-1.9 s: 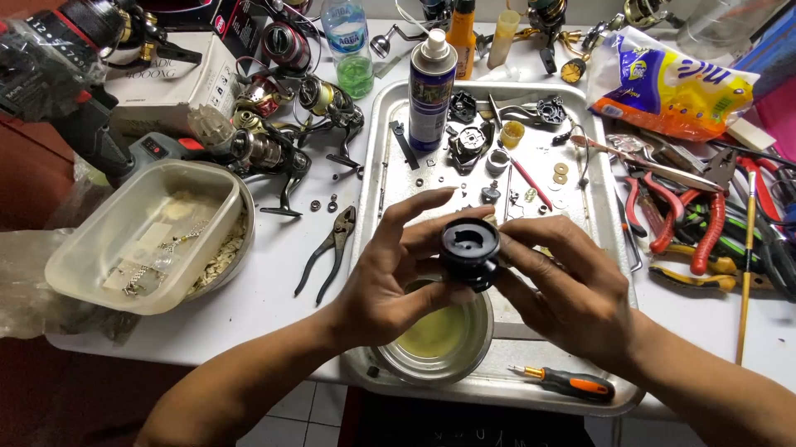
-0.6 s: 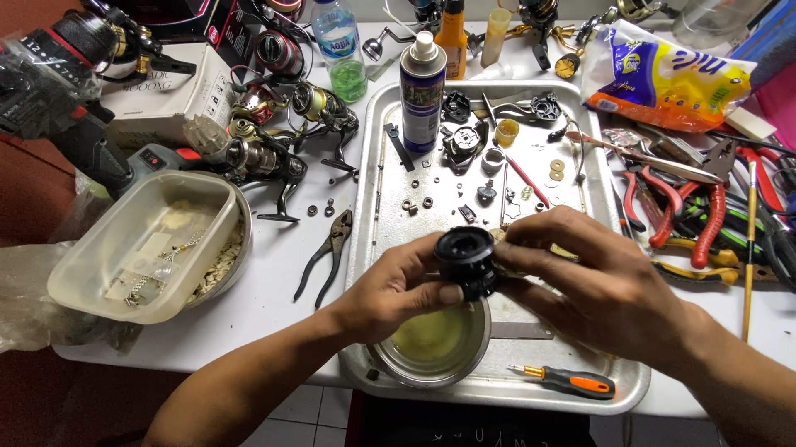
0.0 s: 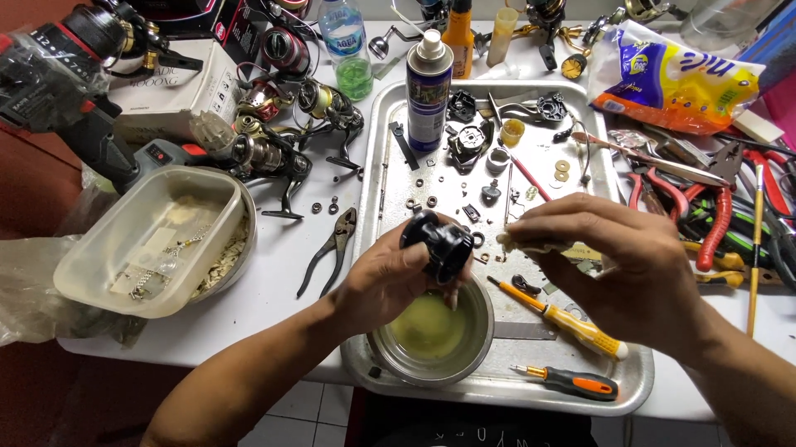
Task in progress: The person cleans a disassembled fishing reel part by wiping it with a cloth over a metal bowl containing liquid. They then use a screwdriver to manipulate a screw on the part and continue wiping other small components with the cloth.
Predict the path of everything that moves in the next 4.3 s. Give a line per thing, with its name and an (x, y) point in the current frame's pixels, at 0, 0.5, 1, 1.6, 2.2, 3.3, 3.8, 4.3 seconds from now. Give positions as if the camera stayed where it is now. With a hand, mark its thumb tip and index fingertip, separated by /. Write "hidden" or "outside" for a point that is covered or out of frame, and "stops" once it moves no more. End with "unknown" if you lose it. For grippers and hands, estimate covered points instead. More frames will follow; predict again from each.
black fishing reel spool: (438, 246) (463, 281) (472, 292) (471, 301) (478, 319) (464, 305) (460, 297) (462, 285)
small stained wiping cloth: (527, 243) (516, 289) (544, 290) (544, 286) (544, 281) hidden hidden (522, 274)
left hand: (422, 255)/(454, 236) (441, 301)/(477, 250) (470, 314)/(494, 264) (472, 324)/(499, 274) (467, 343)/(492, 294) (467, 313)/(476, 285) (473, 307)/(474, 276) (477, 309)/(468, 260)
right hand: (522, 252)/(512, 236) (523, 294)/(513, 279) (500, 290)/(499, 272) (498, 305)/(500, 289) (557, 280)/(549, 269) (480, 291)/(485, 294) (480, 280)/(483, 273) (509, 282)/(513, 268)

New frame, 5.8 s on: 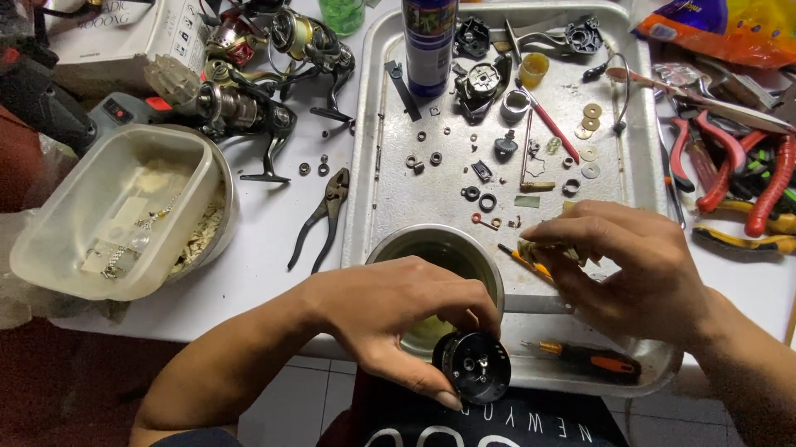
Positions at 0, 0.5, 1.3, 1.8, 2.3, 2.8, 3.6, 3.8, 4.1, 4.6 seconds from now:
black fishing reel spool: (473, 366) (469, 371) (449, 346) (467, 340) (458, 345) (452, 347) (462, 328) (461, 336) (464, 340) (463, 313)
small stained wiping cloth: (552, 248) (551, 281) (513, 317) (485, 344) (474, 342) (463, 341) (572, 250) (556, 266) (486, 339) hidden
left hand: (452, 402)/(489, 344) (450, 402)/(488, 350) (454, 390)/(466, 330) (450, 361)/(493, 318) (456, 376)/(476, 321) (444, 378)/(480, 329) (444, 360)/(481, 300) (440, 374)/(474, 307) (448, 382)/(477, 318) (473, 339)/(489, 286)
right hand: (542, 257)/(530, 238) (544, 291)/(536, 269) (464, 374)/(474, 362) (499, 356)/(491, 342) (470, 351)/(469, 329) (470, 371)/(464, 349) (556, 251)/(568, 234) (544, 278)/(548, 260) (507, 352)/(492, 332) (489, 317)/(487, 316)

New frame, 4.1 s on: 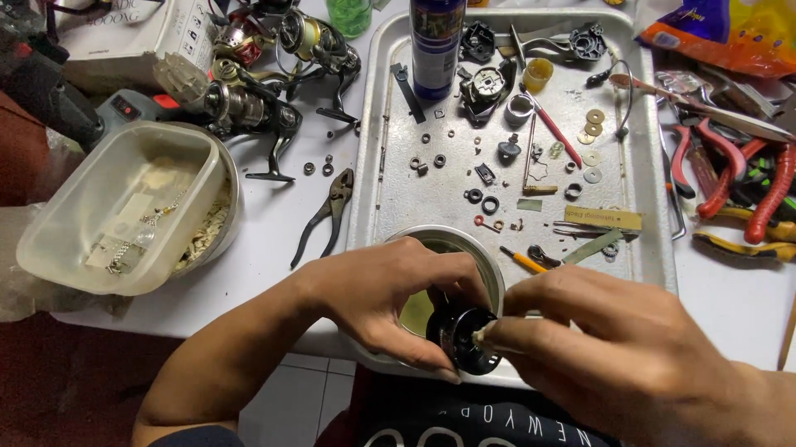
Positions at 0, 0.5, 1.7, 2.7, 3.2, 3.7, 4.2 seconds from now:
black fishing reel spool: (468, 338) (467, 311) (469, 336) (472, 362) (465, 358) stops
small stained wiping cloth: (490, 337) hidden (551, 221) (536, 244) (541, 247) (543, 247) (534, 254)
left hand: (452, 378)/(481, 316) (476, 338)/(493, 286) (446, 364)/(489, 314) (453, 390)/(498, 347) (450, 395)/(487, 335) (448, 402)/(483, 333) (438, 391)/(482, 337)
right hand: (511, 350)/(496, 330) (492, 315)/(491, 315) (544, 229)/(542, 204) (529, 251)/(545, 243) (536, 255)/(535, 242) (536, 255)/(541, 242) (537, 262)/(539, 244)

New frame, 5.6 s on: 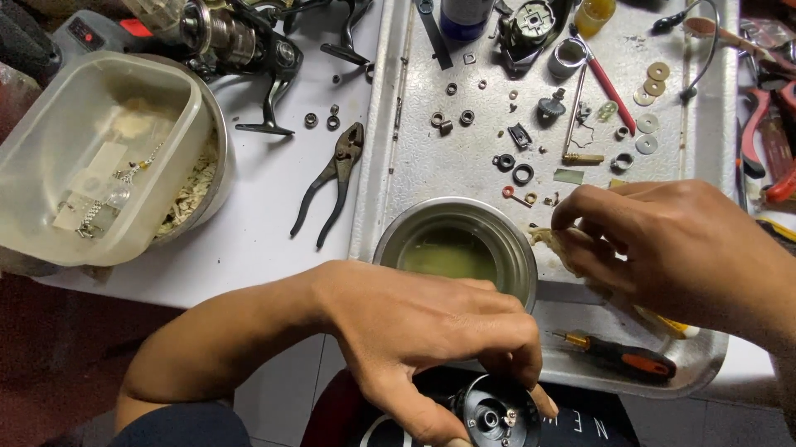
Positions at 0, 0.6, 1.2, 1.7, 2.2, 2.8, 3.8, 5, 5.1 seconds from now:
black fishing reel spool: (496, 413) (493, 288) (490, 175) (496, 178) (490, 147) (499, 172) (488, 174) (472, 183) (471, 184)
small stained wiping cloth: (560, 242) (584, 215) (595, 206) (576, 189) (602, 156) hidden hidden (625, 179) (623, 180)
left hand: (461, 437)/(519, 386) (456, 331)/(508, 252) (538, 195)/(526, 170) (552, 184)/(535, 181) (547, 129)/(537, 147) (554, 162)/(553, 168) (547, 143)/(541, 167) (522, 152)/(534, 168) (528, 169)/(539, 165)
right hand: (564, 254)/(568, 236) (595, 212)/(599, 199) (596, 190)/(594, 185) (586, 171)/(555, 159) (545, 148)/(556, 130) (563, 143)/(562, 191) (547, 165)/(539, 156) (556, 177)/(567, 158) (555, 183)/(562, 164)

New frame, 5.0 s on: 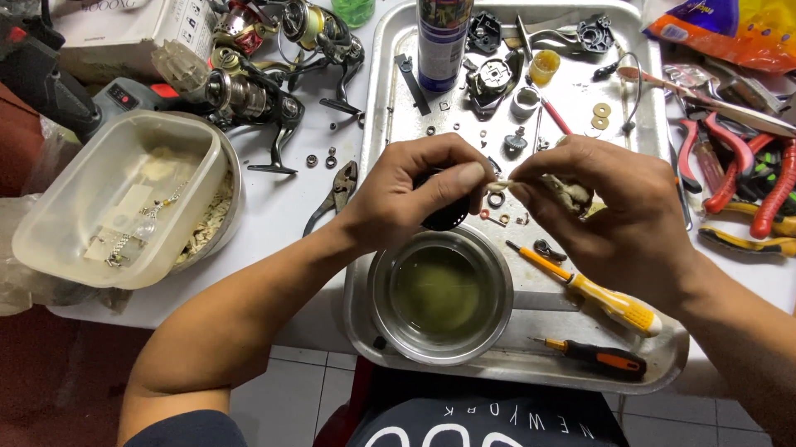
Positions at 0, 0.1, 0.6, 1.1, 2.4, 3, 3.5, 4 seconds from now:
black fishing reel spool: (443, 202) (442, 204) (449, 202) (450, 209) (461, 241) (467, 224) (470, 225) hidden
small stained wiping cloth: (562, 194) (561, 195) (539, 206) (544, 218) (483, 233) hidden hidden hidden
left hand: (478, 176)/(491, 189) (484, 189)/(495, 186) (496, 198)/(498, 197) (494, 196)/(495, 207) (464, 190)/(501, 180) (452, 248)/(504, 159) (459, 246)/(503, 145) (464, 205)/(496, 126)
right hand: (511, 196)/(517, 180) (510, 201)/(513, 185) (507, 197)/(503, 180) (498, 205)/(504, 198) (483, 249)/(489, 235) (472, 251)/(475, 240) (478, 246)/(484, 251) (475, 236)/(470, 235)

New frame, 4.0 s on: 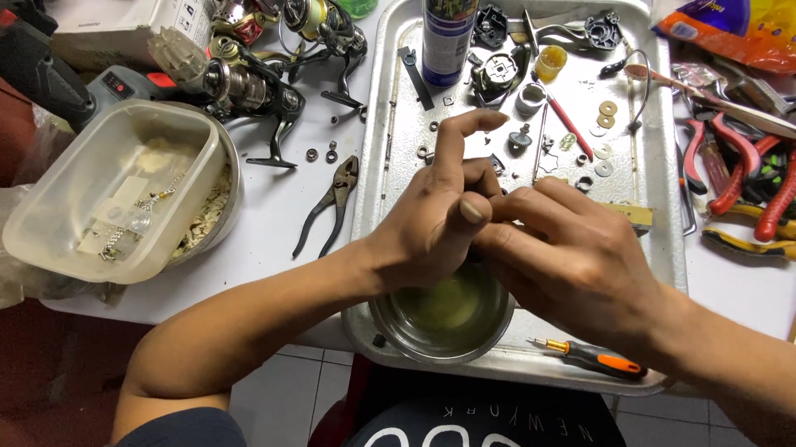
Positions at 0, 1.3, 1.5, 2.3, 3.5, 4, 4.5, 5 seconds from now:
black fishing reel spool: hidden (493, 204) (496, 199) (489, 231) (508, 214) (507, 227) stops
small stained wiping cloth: hidden (570, 215) (577, 210) hidden hidden hidden (574, 230) (572, 237)
left hand: (476, 205)/(505, 122) (518, 234)/(520, 122) (509, 211)/(518, 143) (496, 168)/(519, 174) (521, 254)/(541, 183) (516, 260)/(537, 200) (519, 253)/(538, 198) (518, 269)/(528, 201)
right hand: (483, 235)/(477, 234) (519, 212)/(529, 202) (522, 210)/(530, 198) (522, 249)/(516, 226) (543, 234)/(542, 216) (541, 249)/(535, 232) (540, 226)/(537, 211) (532, 228)/(526, 211)

